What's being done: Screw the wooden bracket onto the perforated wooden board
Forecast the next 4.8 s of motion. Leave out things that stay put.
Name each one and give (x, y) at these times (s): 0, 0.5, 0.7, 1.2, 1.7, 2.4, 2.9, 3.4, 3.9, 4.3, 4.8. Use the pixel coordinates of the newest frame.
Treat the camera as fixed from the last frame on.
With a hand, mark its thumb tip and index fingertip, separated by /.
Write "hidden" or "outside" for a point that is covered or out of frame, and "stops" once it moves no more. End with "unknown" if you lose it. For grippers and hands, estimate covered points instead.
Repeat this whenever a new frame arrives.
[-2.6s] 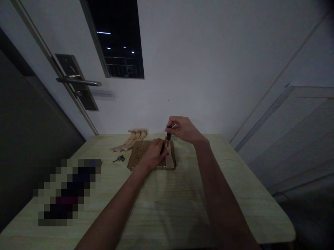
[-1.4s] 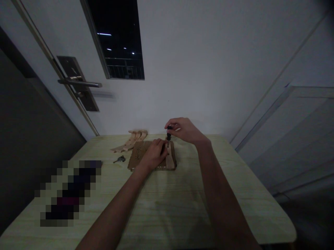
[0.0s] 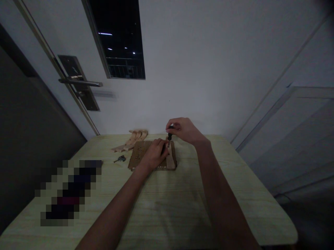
right hand: (167, 131)/(167, 132) (170, 129)/(164, 127) (170, 129)/(164, 125) (165, 131)/(164, 129) (163, 133)/(164, 133) (168, 131)/(165, 129) (166, 133)/(166, 132) (172, 131)/(165, 128) (169, 131)/(168, 130) (166, 132)/(171, 131) (167, 132)/(167, 132)

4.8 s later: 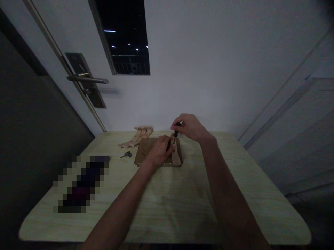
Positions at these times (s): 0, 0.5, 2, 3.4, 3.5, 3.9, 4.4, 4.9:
right hand: (172, 128)/(172, 128) (176, 128)/(169, 127) (178, 129)/(173, 127) (172, 129)/(176, 133) (172, 129)/(177, 133) (172, 127)/(179, 132) (173, 126)/(174, 126) (175, 127)/(176, 126)

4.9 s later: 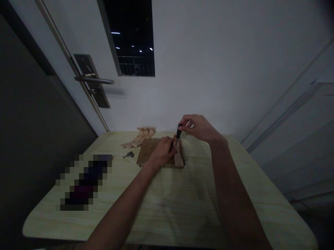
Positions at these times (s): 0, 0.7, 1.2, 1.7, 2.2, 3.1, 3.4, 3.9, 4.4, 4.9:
right hand: (179, 128)/(180, 127) (176, 129)/(173, 127) (178, 130)/(179, 129) (176, 131)/(177, 128) (181, 128)/(176, 125) (177, 130)/(182, 129) (177, 129)/(177, 131) (182, 129)/(175, 126) (178, 129)/(182, 129) (183, 129)/(176, 128)

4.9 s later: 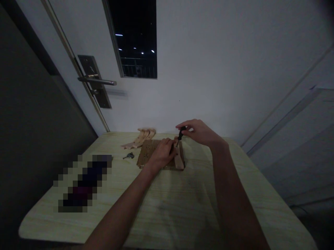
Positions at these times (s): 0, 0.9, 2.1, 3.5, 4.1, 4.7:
right hand: (183, 131)/(176, 130) (176, 133)/(178, 132) (176, 131)/(178, 130) (183, 131)/(175, 128) (180, 131)/(179, 129) (179, 132)/(177, 131)

